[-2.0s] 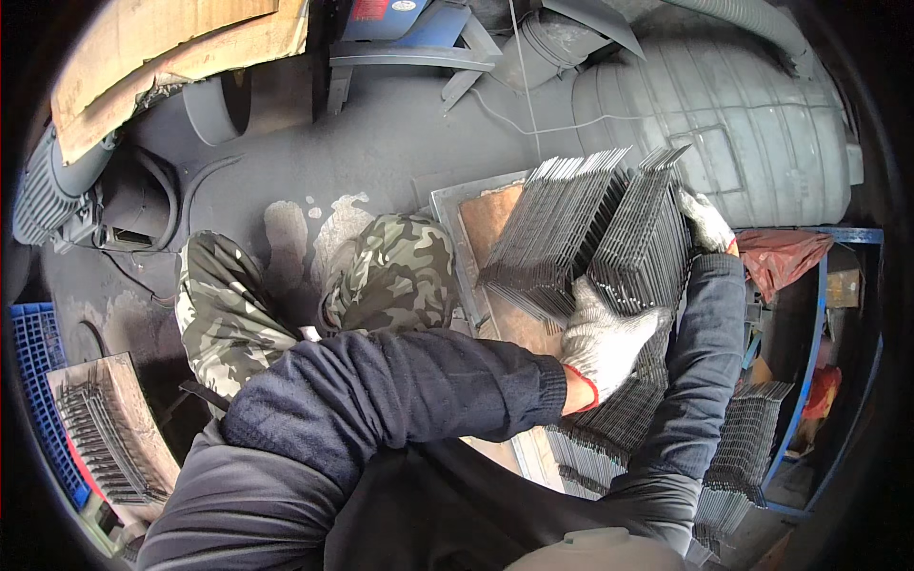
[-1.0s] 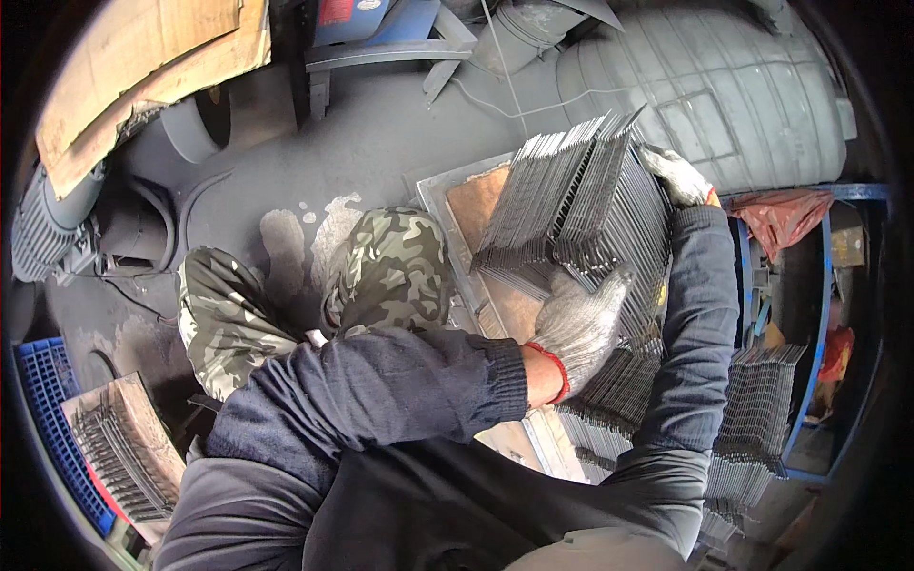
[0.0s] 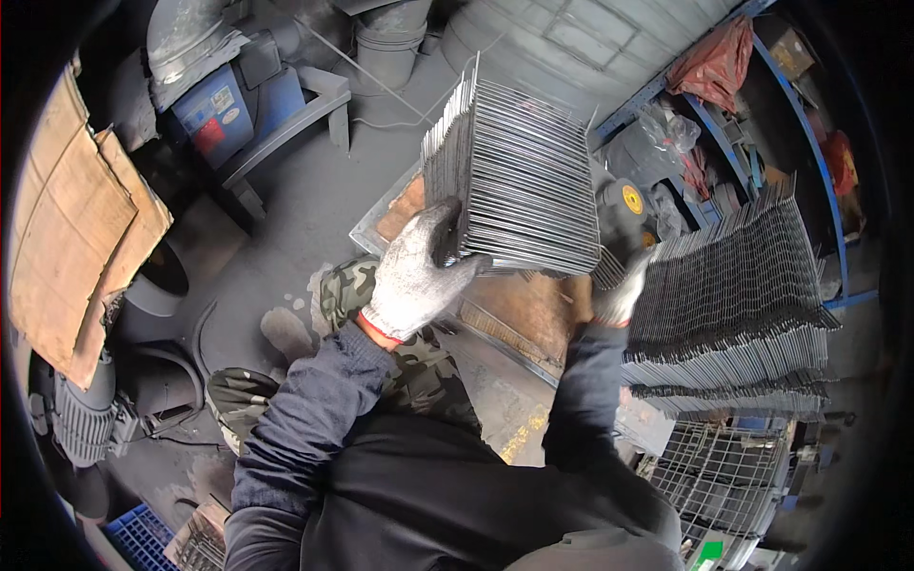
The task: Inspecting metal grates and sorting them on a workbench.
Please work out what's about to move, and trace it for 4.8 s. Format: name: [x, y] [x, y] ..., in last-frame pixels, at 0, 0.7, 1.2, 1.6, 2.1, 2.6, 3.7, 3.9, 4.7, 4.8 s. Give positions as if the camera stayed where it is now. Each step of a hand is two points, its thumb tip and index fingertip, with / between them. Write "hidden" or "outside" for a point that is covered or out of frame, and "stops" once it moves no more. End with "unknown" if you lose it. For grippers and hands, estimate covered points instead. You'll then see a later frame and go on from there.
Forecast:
stack of metal grates: [526, 178] [529, 180] [528, 177] [527, 174] [526, 176] [520, 174] [515, 171] [516, 169] [521, 172] [505, 174]
left hand: [481, 264]/[450, 204] [487, 257]/[456, 218] [482, 264]/[458, 217] [483, 252]/[457, 210] [475, 261]/[452, 218] [468, 250]/[443, 208] [485, 169]/[454, 150] [483, 163]/[464, 131] [451, 205]/[446, 160] [438, 230]/[434, 182]
right hand: [657, 246]/[618, 208] [560, 268]/[577, 240] [548, 273]/[575, 246] [557, 263]/[576, 240] [548, 269]/[575, 240] [550, 266]/[575, 231] [589, 155]/[541, 156] [589, 146]/[546, 149] [646, 178]/[591, 152] [664, 204]/[607, 165]

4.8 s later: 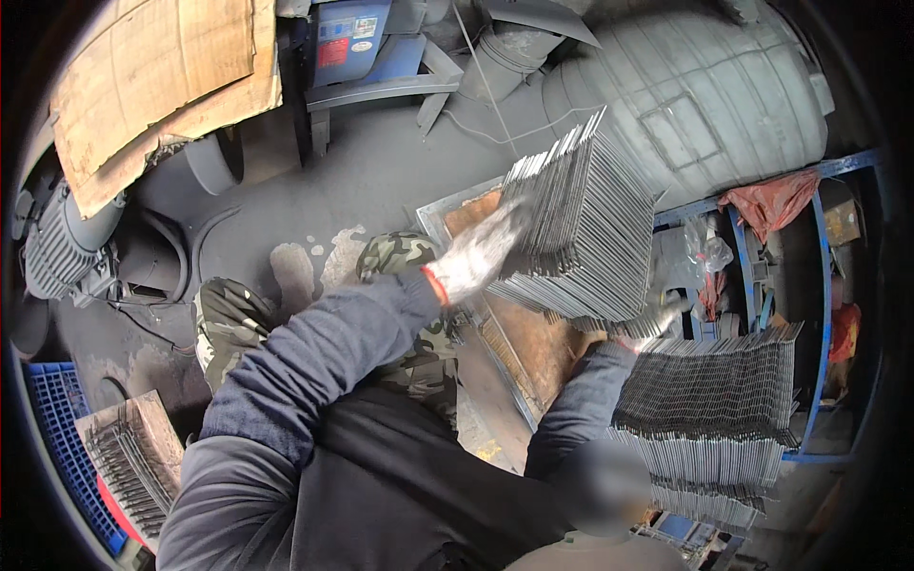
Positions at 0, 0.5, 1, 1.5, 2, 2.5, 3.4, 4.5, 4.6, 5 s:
stack of metal grates: [593, 226] [589, 227] [590, 224] [592, 224] [587, 226] [574, 228] stops
metal wire grate: hidden hidden hidden hidden hidden [113, 484] [136, 478] [245, 278] [255, 261] [283, 226]
left hand: [513, 245]/[528, 203] [534, 300]/[526, 240] [549, 284]/[544, 248] [548, 283]/[545, 256] [543, 319]/[525, 240] [346, 299]/[273, 219] [111, 505]/[110, 502] [216, 277]/[214, 273] [223, 259]/[222, 258] [251, 231]/[242, 231]
right hand: [689, 306]/[657, 255] [695, 342]/[672, 302] [625, 325]/[639, 303] [598, 321]/[635, 307] [659, 325]/[646, 295] [482, 367]/[575, 316] [313, 339]/[301, 317] [305, 230]/[306, 224] [317, 228]/[319, 219] [337, 206]/[340, 201]

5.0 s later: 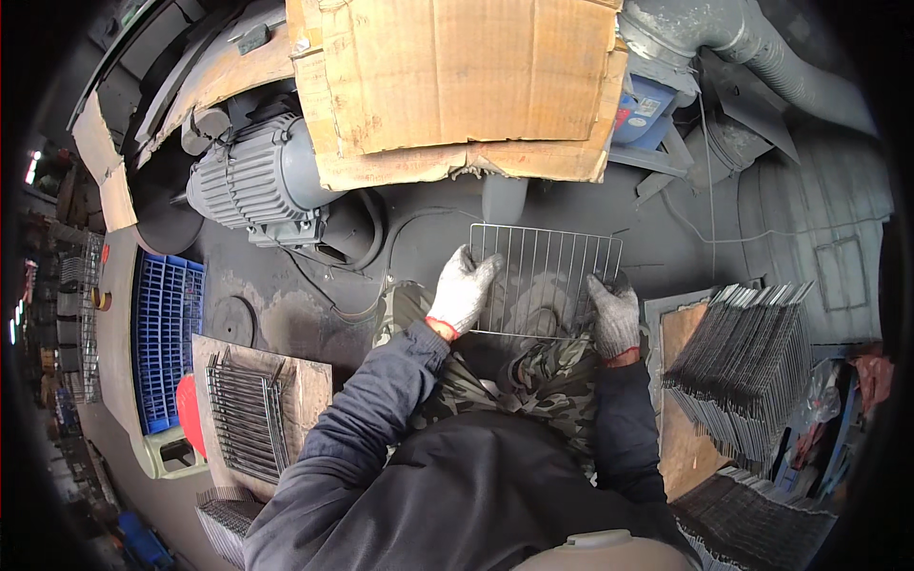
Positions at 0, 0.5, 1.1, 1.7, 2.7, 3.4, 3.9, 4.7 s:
metal wire grate: [544, 281] [548, 284] [524, 275] [488, 277] [519, 283] [459, 274] [476, 302] [525, 274]
left hand: [497, 263]/[478, 253] [506, 266]/[487, 264] [485, 258]/[468, 259] [451, 260]/[440, 268] [488, 254]/[484, 257] [418, 255]/[422, 262] [464, 293]/[420, 249] [489, 256]/[474, 251]
right hand: [590, 277]/[591, 271] [598, 280]/[593, 280] [580, 265]/[578, 257] [541, 259]/[538, 261] [576, 275]/[568, 275] [512, 261]/[516, 267] [515, 311]/[524, 277] [575, 260]/[578, 253]

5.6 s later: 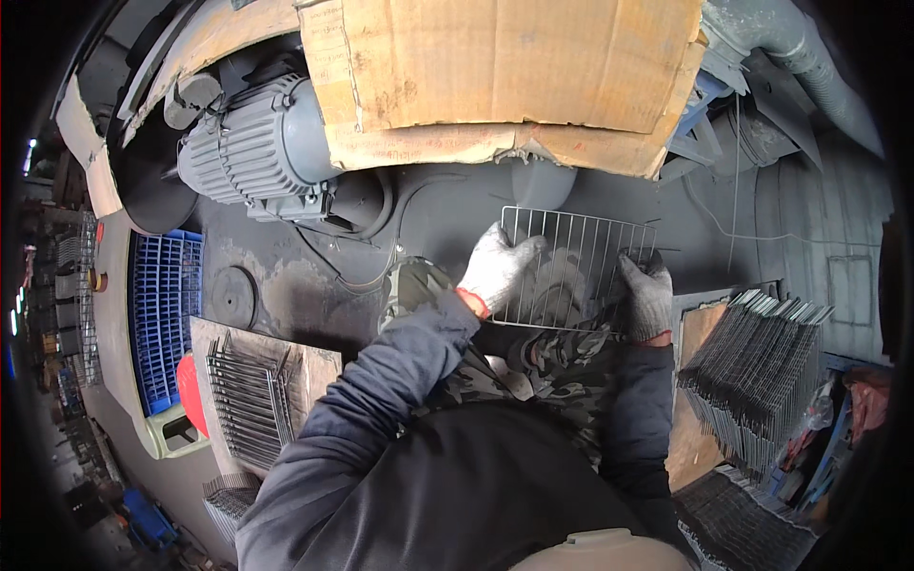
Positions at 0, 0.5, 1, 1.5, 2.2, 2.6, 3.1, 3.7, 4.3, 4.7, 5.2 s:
metal wire grate: [573, 270] [575, 278] [513, 281] [838, 453] hidden hidden hidden hidden hidden hidden hidden
metal wire grate: hidden hidden hidden [244, 383] [227, 389] [328, 390] [560, 281] [568, 269] [542, 269] [581, 277] [477, 274]
left hand: [537, 243]/[522, 234] [550, 235]/[539, 239] [450, 254]/[451, 236] [193, 360]/[184, 351] [183, 385]/[181, 375] [254, 385]/[251, 348] [513, 258]/[498, 249] [513, 245]/[495, 242] [490, 247]/[476, 251] [543, 238]/[537, 240] [418, 247]/[417, 246]
right hand: [622, 255]/[619, 248] [632, 263]/[621, 255] [585, 269]/[578, 262] [817, 496]/[830, 491] [766, 466]/[796, 453] [473, 407]/[522, 322] [611, 279]/[609, 270] [611, 257]/[606, 250] [588, 255]/[585, 251] [642, 261]/[632, 256] [544, 251]/[548, 236]

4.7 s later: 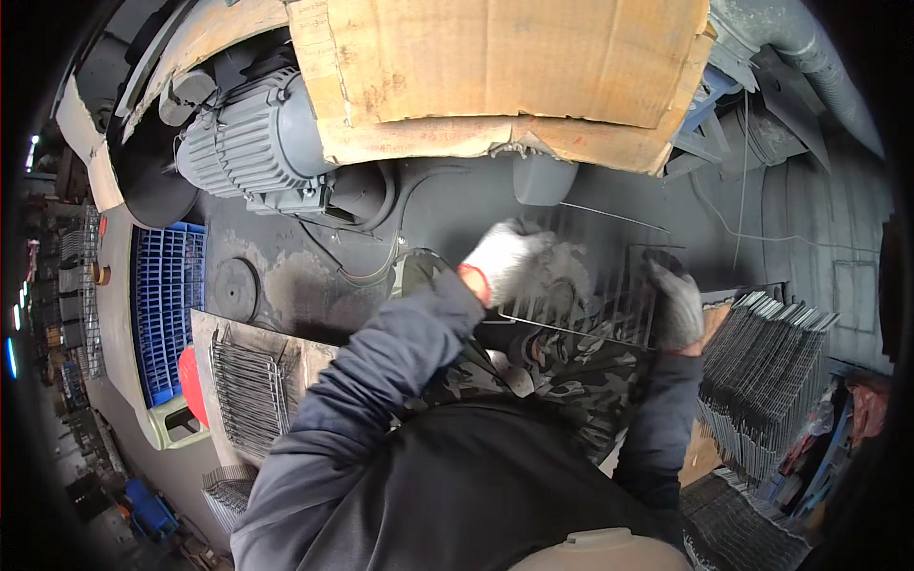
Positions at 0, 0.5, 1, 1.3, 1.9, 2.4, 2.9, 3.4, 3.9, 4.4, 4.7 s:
metal wire grate: [583, 274] [476, 270] [581, 268] [539, 273] [495, 260] [487, 264] [481, 257] [447, 261] [844, 382] [802, 405] [803, 409]
left hand: [544, 234]/[538, 236] [416, 242]/[416, 241] [480, 308]/[415, 252] [480, 283]/[465, 267] [464, 246]/[454, 244] [456, 253]/[447, 246] [446, 235]/[444, 238] [394, 249]/[396, 247] [209, 360]/[201, 350] [197, 356]/[196, 350] [160, 368]/[156, 359]
right hand: [646, 259]/[635, 254] [544, 247]/[549, 232] [612, 305]/[631, 278] [635, 319]/[652, 290] [557, 248]/[559, 241] [545, 252]/[550, 244] [550, 245]/[545, 243] [502, 247]/[499, 246] [822, 487]/[835, 483] [787, 451]/[805, 433] [770, 450]/[790, 437]

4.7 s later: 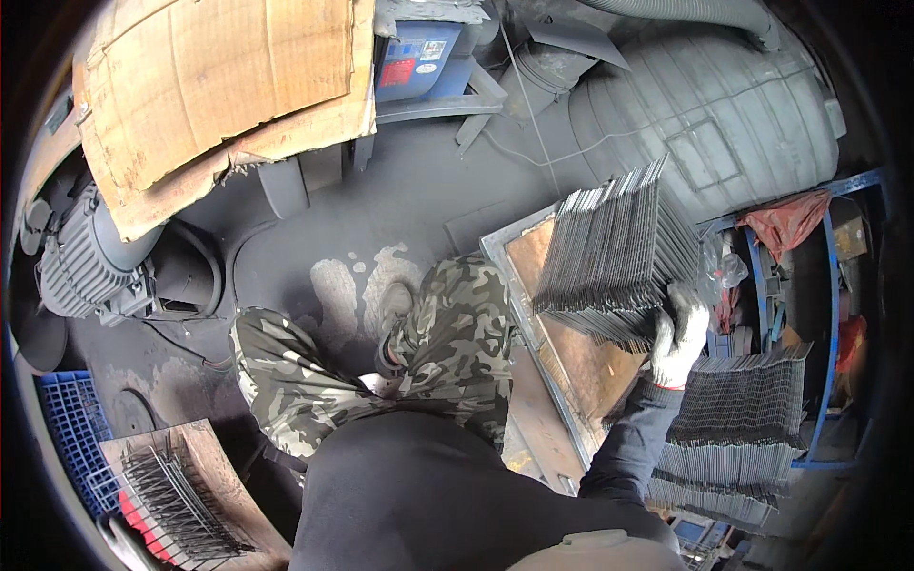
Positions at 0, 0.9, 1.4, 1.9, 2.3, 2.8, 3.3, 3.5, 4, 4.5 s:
metal wire grate: [164, 514] [359, 258] [363, 257] [366, 260] [272, 280] [372, 276] [317, 315] [322, 316] [347, 249] [292, 267]
left hand: [102, 511]/[97, 506] [302, 257]/[293, 254] [306, 253]/[297, 259] [314, 245]/[312, 249] [227, 276]/[237, 276] [313, 290]/[299, 273] [262, 325]/[243, 307] [264, 327]/[243, 309] [296, 254]/[284, 249] [256, 278]/[248, 275]
right hand: [669, 311]/[682, 288] [402, 230]/[397, 227] [397, 229]/[390, 224] [413, 225]/[402, 220] [318, 234]/[319, 243] [452, 273]/[456, 251] [396, 302]/[394, 281] [396, 304]/[395, 281] [386, 226]/[389, 211] [335, 234]/[340, 221]

